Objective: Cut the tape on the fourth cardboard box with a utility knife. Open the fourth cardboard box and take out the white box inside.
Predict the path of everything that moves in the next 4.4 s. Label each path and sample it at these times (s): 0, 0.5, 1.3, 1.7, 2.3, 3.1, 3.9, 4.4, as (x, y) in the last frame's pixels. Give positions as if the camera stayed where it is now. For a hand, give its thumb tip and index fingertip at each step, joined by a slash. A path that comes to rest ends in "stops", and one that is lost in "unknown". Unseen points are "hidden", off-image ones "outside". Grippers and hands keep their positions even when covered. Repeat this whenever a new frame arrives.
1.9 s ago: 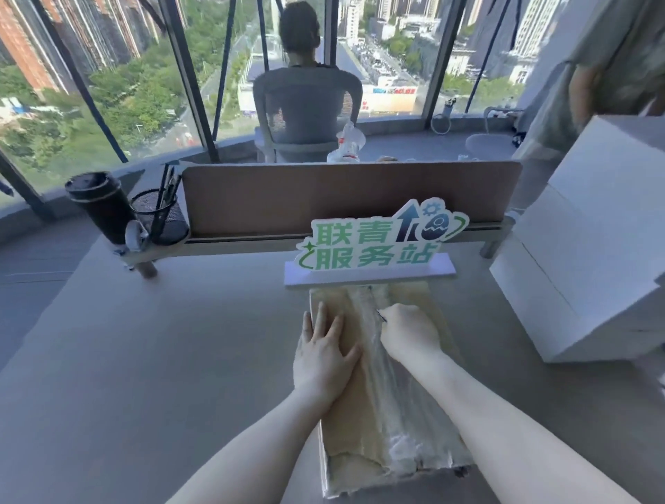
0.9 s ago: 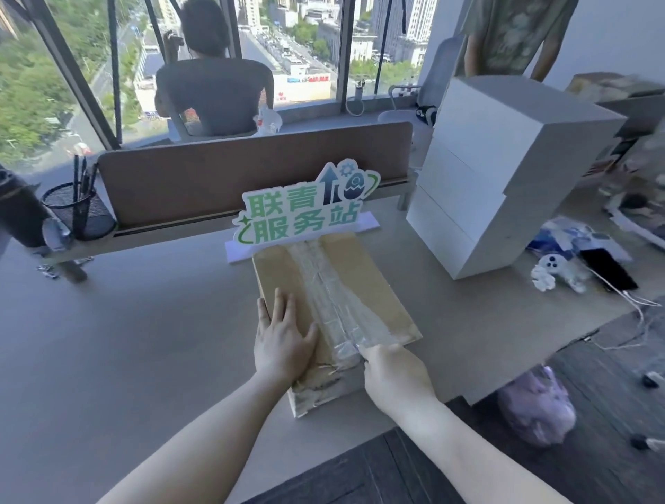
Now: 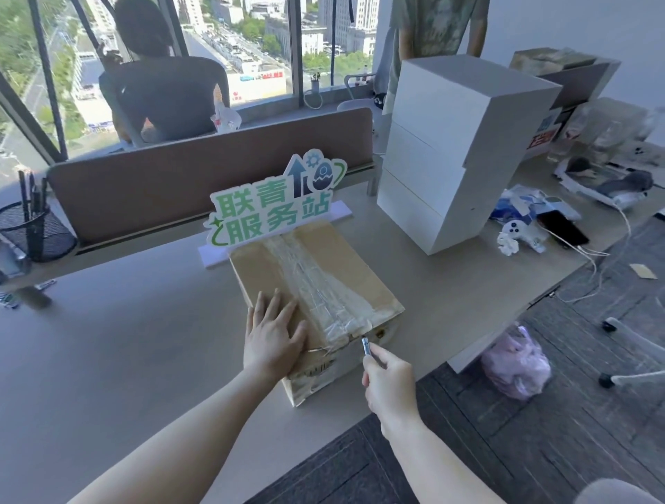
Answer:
brown cardboard box: (314, 303) (314, 303) (320, 306) (314, 305) (317, 310) (318, 302) (326, 296) (324, 308)
utility knife: (367, 349) (348, 356) (415, 295) (402, 277) hidden hidden hidden (406, 280)
left hand: (300, 318)/(293, 294) (292, 315)/(294, 297) (285, 282)/(280, 271) (284, 256)/(273, 244) (268, 237)/(268, 236) (264, 229)/(270, 227) (212, 230)/(218, 233) (289, 294)/(249, 263)
right hand: (369, 357)/(359, 346) (353, 371)/(356, 348) (415, 305)/(410, 309) (397, 294)/(402, 300) (303, 228)/(295, 220) (294, 217)/(300, 226) (337, 188)/(345, 201) (336, 250)/(333, 246)

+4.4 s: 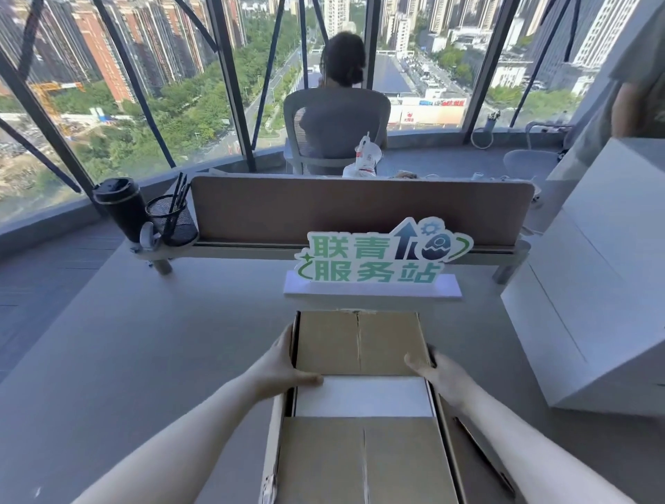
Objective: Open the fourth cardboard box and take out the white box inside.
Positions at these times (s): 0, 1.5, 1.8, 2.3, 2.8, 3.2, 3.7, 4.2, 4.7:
brown cardboard box: (362, 416) (354, 409) (342, 422) outside outside outside outside stops
left hand: (325, 384)/(306, 322) (313, 330)/(317, 318) (323, 372)/(307, 387) (315, 466)/(315, 477) outside/(285, 459) (315, 494)/(296, 438) (328, 426)/(309, 417) (314, 419)/(310, 425) (307, 414)/(309, 401)
right hand: (402, 358)/(406, 345) (402, 356)/(403, 350) (400, 396)/(414, 421) (430, 426)/(447, 478) outside/(417, 459) (402, 499)/(416, 434) (397, 418)/(402, 411) (404, 417)/(422, 404) (422, 414)/(423, 418)

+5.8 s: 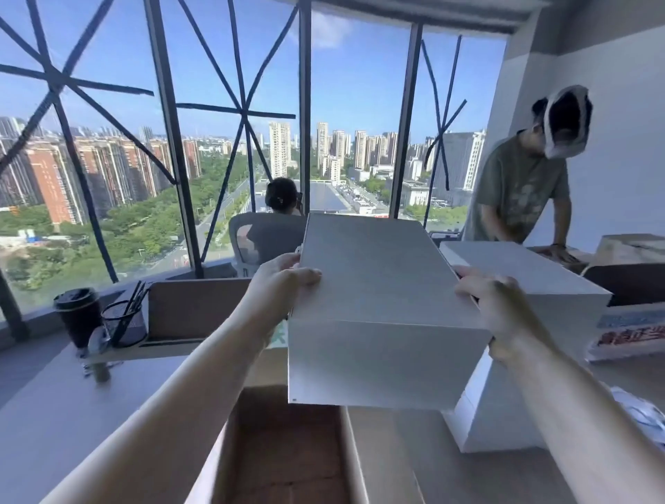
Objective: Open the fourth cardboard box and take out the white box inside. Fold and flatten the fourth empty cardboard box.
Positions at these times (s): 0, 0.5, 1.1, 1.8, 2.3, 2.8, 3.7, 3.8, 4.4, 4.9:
brown cardboard box: (296, 442) (296, 442) (296, 442) (296, 442) (296, 442) (286, 484) (293, 482) (291, 480) outside outside
white box: (382, 310) (494, 232) (521, 253) (514, 235) stops
left hand: (316, 279)/(326, 264) (472, 190)/(480, 189) (520, 206)/(516, 211) (409, 300)/(416, 296) outside outside outside outside (187, 481)/(205, 458) outside/(175, 500)
right hand: (456, 297)/(432, 282) (595, 185)/(619, 181) (612, 205)/(588, 210) (507, 251)/(492, 249) outside outside outside outside (356, 466)/(354, 432) outside/(359, 460)

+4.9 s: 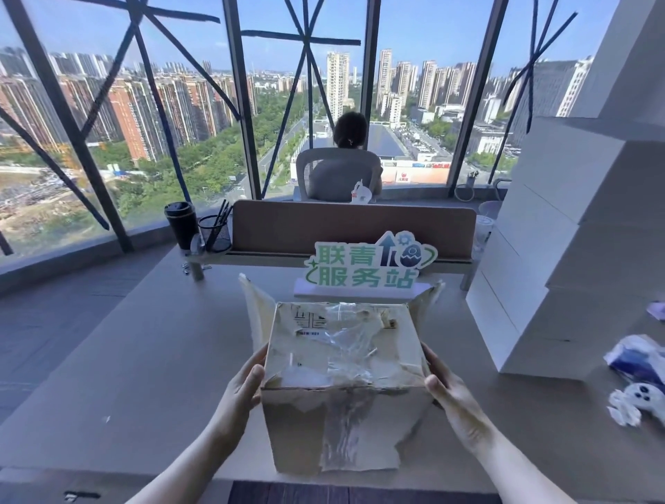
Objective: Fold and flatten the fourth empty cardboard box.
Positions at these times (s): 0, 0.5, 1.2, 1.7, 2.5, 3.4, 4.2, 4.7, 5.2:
brown cardboard box: (343, 379) (354, 371) (335, 333) (350, 338) (337, 356) (336, 362) stops
utility knife: hidden hidden hidden hidden (449, 393) (386, 287) (333, 276) (335, 278) (340, 278)
left hand: (264, 366)/(274, 342) (287, 382)/(286, 344) (286, 258)/(282, 290) (311, 274)/(301, 293) (306, 313)/(292, 297) (320, 295)/(312, 280) (330, 296)/(314, 280) stops
right hand: (430, 383)/(413, 338) (406, 394)/(412, 368) (394, 289)/(392, 286) (394, 308)/(400, 293) (427, 344)/(424, 339) (391, 294)/(383, 290) (339, 275)/(332, 279) (340, 278)/(334, 281) (346, 275)/(339, 282)

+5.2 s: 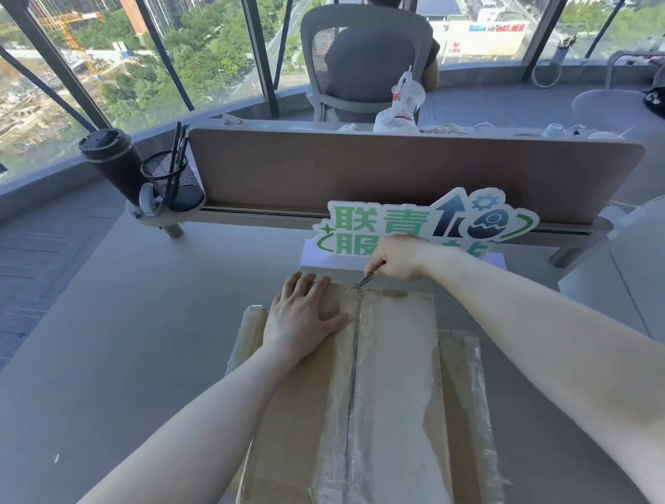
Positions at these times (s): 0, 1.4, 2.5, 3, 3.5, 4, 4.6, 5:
utility knife: (367, 279) (350, 318) outside outside outside outside outside outside
left hand: (350, 312)/(326, 274) (327, 379)/(327, 330) (321, 439)/(331, 387) (326, 453)/(337, 394) (314, 474)/(344, 408) (317, 462)/(345, 408) (312, 444)/(338, 405) (334, 363)/(334, 325)
right hand: (377, 267)/(364, 274) (372, 330)/(361, 333) outside outside outside outside outside outside

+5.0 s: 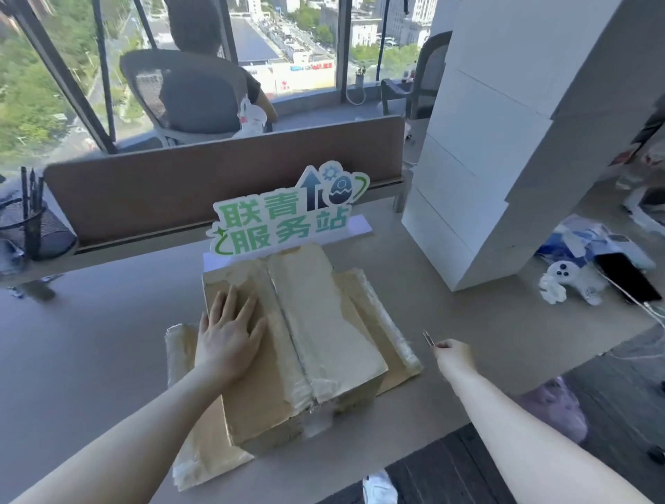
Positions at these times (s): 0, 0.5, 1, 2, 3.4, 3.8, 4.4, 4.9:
brown cardboard box: (293, 351) (287, 352) (294, 357) (297, 350) (301, 364) (300, 360) (297, 357) (298, 353)
utility knife: (431, 343) (429, 317) hidden hidden hidden hidden hidden (418, 317)
left hand: (262, 315)/(252, 291) (267, 323)/(251, 298) (241, 269)/(244, 264) (236, 257)/(243, 261) (216, 328)/(200, 296) (233, 330)/(234, 285) (226, 291)/(230, 279) (244, 302)/(254, 299)
right hand: (433, 348)/(429, 353) (431, 320)/(432, 321) (276, 259)/(272, 250) (282, 236)/(283, 249) (331, 298)/(346, 278) (327, 301)/(316, 268) (310, 270)/(307, 259) (326, 297)/(317, 292)

